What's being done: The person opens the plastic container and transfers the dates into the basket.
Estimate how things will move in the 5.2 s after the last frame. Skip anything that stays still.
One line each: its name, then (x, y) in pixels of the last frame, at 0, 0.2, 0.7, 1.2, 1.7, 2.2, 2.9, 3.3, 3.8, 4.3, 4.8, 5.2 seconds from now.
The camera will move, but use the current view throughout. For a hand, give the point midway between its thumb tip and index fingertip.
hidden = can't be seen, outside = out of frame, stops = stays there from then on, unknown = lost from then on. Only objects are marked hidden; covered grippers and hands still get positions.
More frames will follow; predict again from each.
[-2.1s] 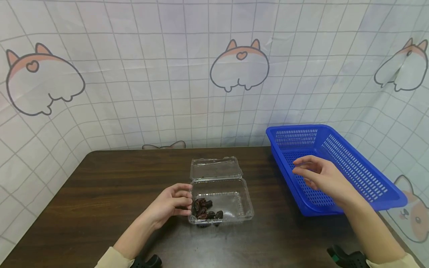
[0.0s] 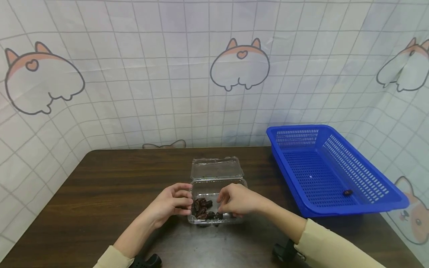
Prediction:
dark brown date: (219, 215) (219, 214) (219, 215) (219, 216) (216, 213) (215, 211) (216, 208) (220, 205) (225, 197) (232, 189) (245, 181) (256, 178)
right hand: (217, 204) (217, 209) (218, 213) (220, 214) (219, 210) (216, 207) (218, 205) (218, 205) (222, 197) (230, 188) (241, 181) (253, 178)

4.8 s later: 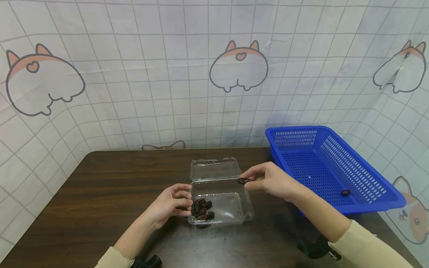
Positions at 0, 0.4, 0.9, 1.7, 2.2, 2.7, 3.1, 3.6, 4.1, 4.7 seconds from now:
dark brown date: (244, 181) (256, 178) (269, 176) (287, 169) (297, 172) (309, 173) (314, 175) hidden hidden hidden
right hand: (241, 181) (252, 178) (264, 176) (284, 169) (294, 172) (305, 173) (310, 175) (310, 173) (286, 168) (251, 175)

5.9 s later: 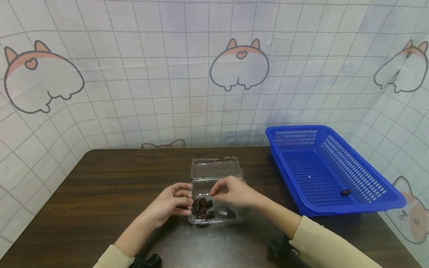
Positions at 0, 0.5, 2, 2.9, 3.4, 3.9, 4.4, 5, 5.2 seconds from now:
dark brown date: (208, 204) (209, 203) (211, 198) (223, 190) (235, 185) (249, 178) (272, 171) (295, 168) (301, 169)
right hand: (211, 195) (208, 200) (212, 197) (223, 189) (235, 184) (250, 178) (269, 170) (293, 167) (297, 169)

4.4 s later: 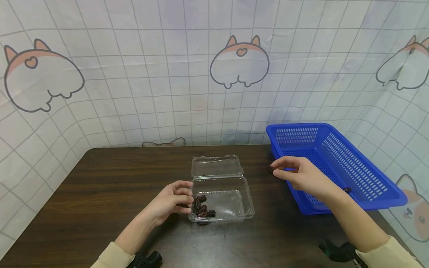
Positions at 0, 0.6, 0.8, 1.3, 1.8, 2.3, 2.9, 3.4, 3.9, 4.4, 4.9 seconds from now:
dark brown date: (271, 170) (295, 166) (301, 168) (305, 174) (308, 187) (312, 201) stops
right hand: (269, 168) (293, 166) (298, 167) (303, 172) (301, 173) (282, 168) (253, 175) (236, 184) (221, 196) (212, 205) (210, 209)

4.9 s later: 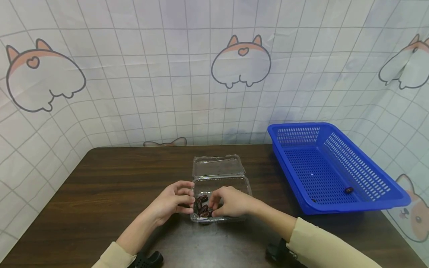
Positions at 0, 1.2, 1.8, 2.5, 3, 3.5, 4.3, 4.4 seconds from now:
dark brown date: (212, 211) (212, 204) (220, 196) (234, 183) (246, 176) (266, 168) (296, 164) (299, 164)
right hand: (211, 209) (213, 201) (219, 195) (234, 183) (245, 176) (262, 168) (293, 163) (295, 163)

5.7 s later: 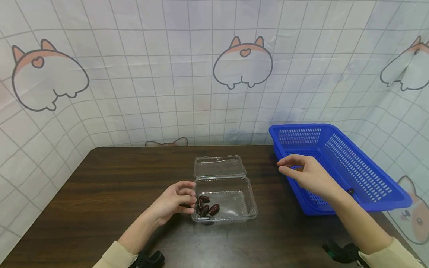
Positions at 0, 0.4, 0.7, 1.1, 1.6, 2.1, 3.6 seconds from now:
reddish brown date: (214, 210) (214, 210) (214, 210) (214, 210) (214, 210) (214, 209) (214, 199)
right hand: (275, 166) (249, 176) (239, 181) (226, 194) (217, 198) (215, 202) (213, 199)

